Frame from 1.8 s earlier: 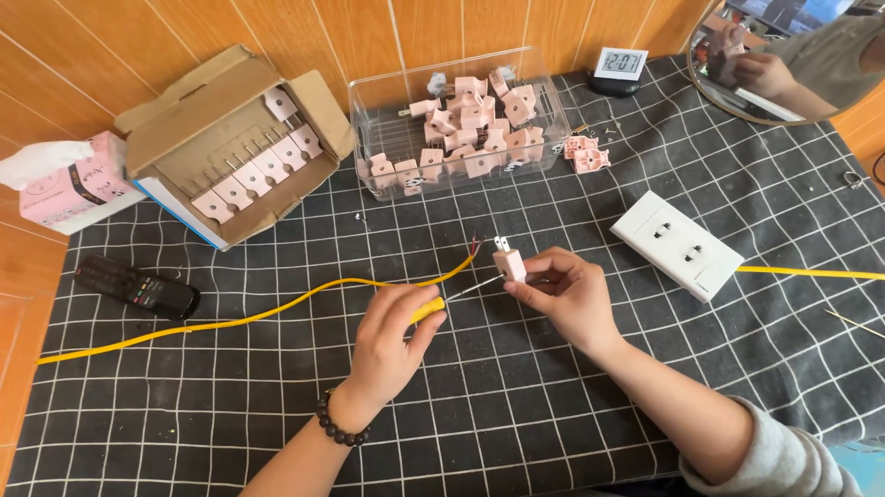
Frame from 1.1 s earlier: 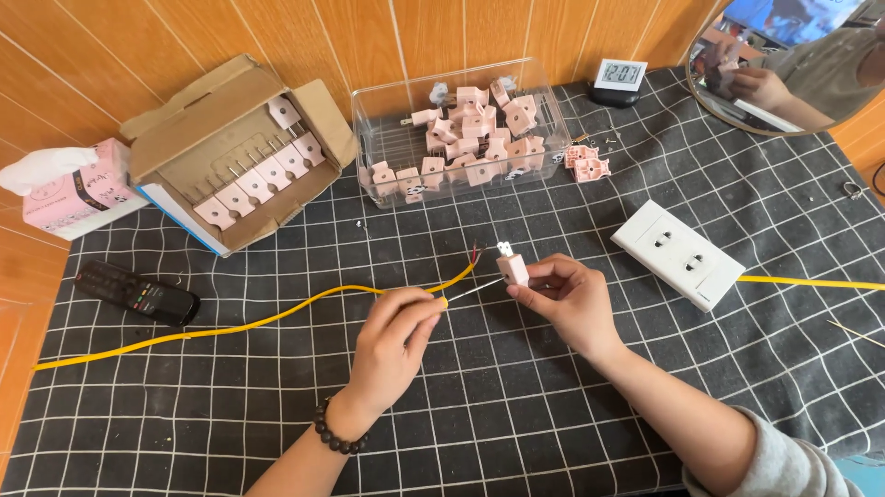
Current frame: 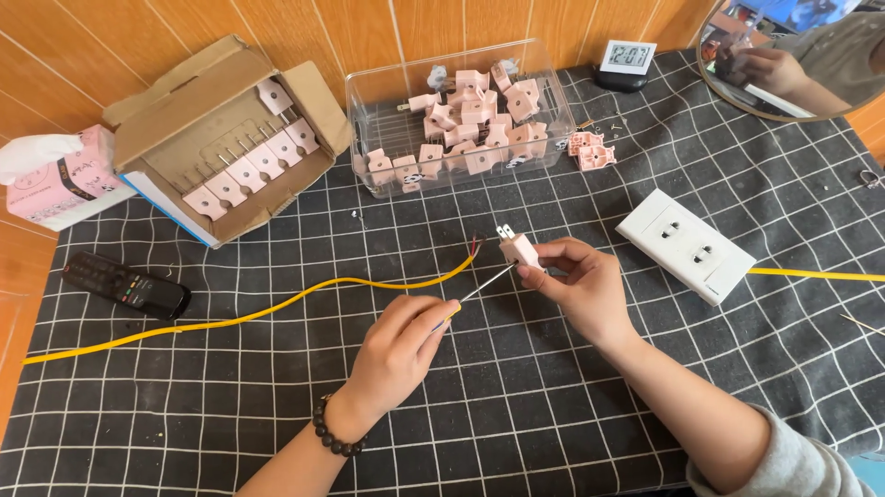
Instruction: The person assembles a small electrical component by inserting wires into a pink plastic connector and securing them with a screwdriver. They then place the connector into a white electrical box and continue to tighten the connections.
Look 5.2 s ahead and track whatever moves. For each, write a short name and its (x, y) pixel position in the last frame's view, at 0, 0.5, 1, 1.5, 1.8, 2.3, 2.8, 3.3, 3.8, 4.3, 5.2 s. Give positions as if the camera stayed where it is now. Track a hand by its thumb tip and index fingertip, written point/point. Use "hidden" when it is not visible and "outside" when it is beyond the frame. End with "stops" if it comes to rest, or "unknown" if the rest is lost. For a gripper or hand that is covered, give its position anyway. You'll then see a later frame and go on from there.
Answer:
pink two-prong plug: (519, 250) (514, 258) (512, 259) (509, 262) (513, 259) (511, 258) (510, 261) stops
left hand: (444, 320)/(454, 301) (441, 335)/(440, 312) (438, 319)/(439, 302) (437, 315)/(447, 303) (438, 316)/(442, 287) (439, 314)/(448, 301) (445, 319)/(446, 303) (439, 317)/(437, 289) (442, 318)/(447, 294) (432, 311)/(442, 292) (431, 316)/(453, 318)
right hand: (523, 272)/(526, 253) (525, 276)/(518, 265) (516, 284)/(522, 264) (510, 283)/(517, 271) (513, 280)/(520, 266) (510, 284)/(518, 271) stops

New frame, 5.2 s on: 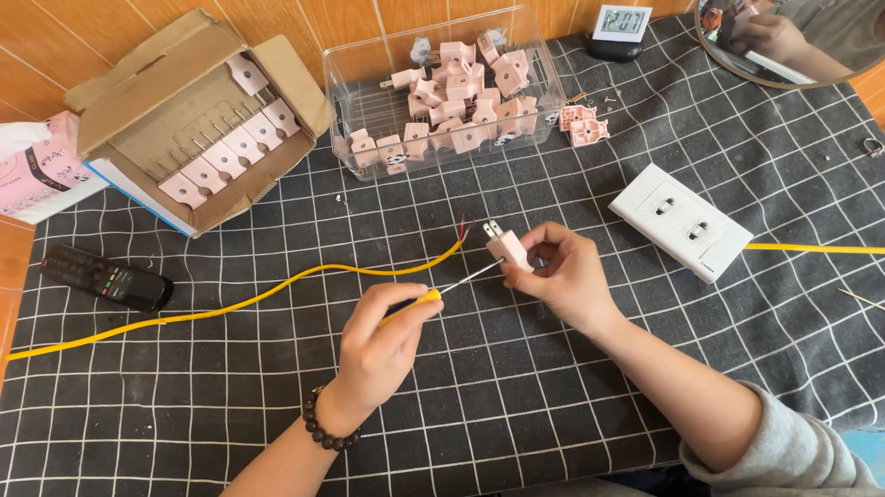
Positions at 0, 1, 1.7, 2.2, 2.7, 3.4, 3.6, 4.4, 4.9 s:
pink two-prong plug: (506, 248) (520, 225) (509, 245) (505, 245) (503, 242) (506, 235) (502, 242) (465, 306) (238, 119)
yellow-handled screwdriver: (438, 294) (460, 298) (443, 289) (445, 289) (439, 285) (441, 285) (436, 283) (447, 294) (453, 300)
left hand: (420, 304)/(442, 305) (434, 308)/(459, 328) (426, 302)/(436, 291) (429, 304)/(439, 287) (426, 300)/(436, 289) (431, 301)/(430, 273) (421, 294)/(437, 282) (461, 320)/(454, 297) (243, 130)/(223, 121)
right hand: (500, 273)/(516, 255) (513, 240)/(513, 227) (506, 265)/(517, 248) (504, 265)/(512, 255) (504, 264)/(506, 245) (502, 259)/(511, 241) (498, 266)/(508, 246) (463, 324)/(457, 295) (469, 327)/(458, 309)

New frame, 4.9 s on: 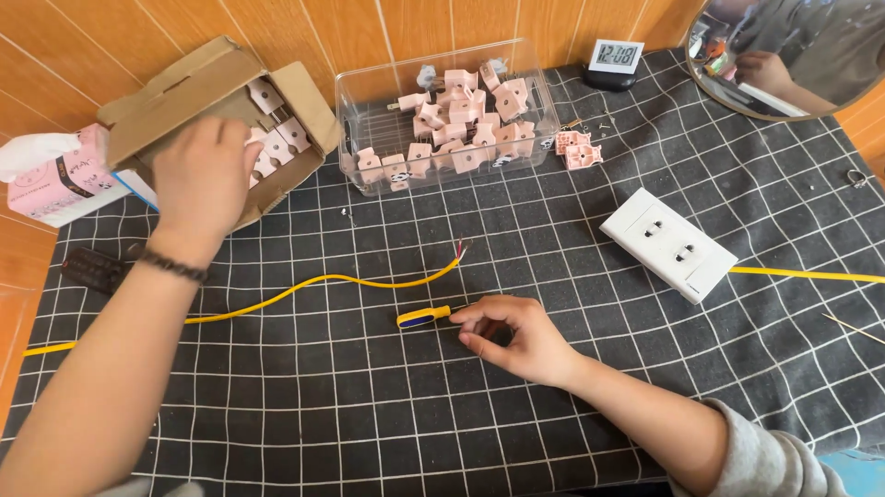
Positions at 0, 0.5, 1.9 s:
pink two-prong plug: (254, 137) hidden (248, 109)
left hand: (259, 147)/(241, 139) (265, 121)/(262, 126) (370, 114)/(370, 131)

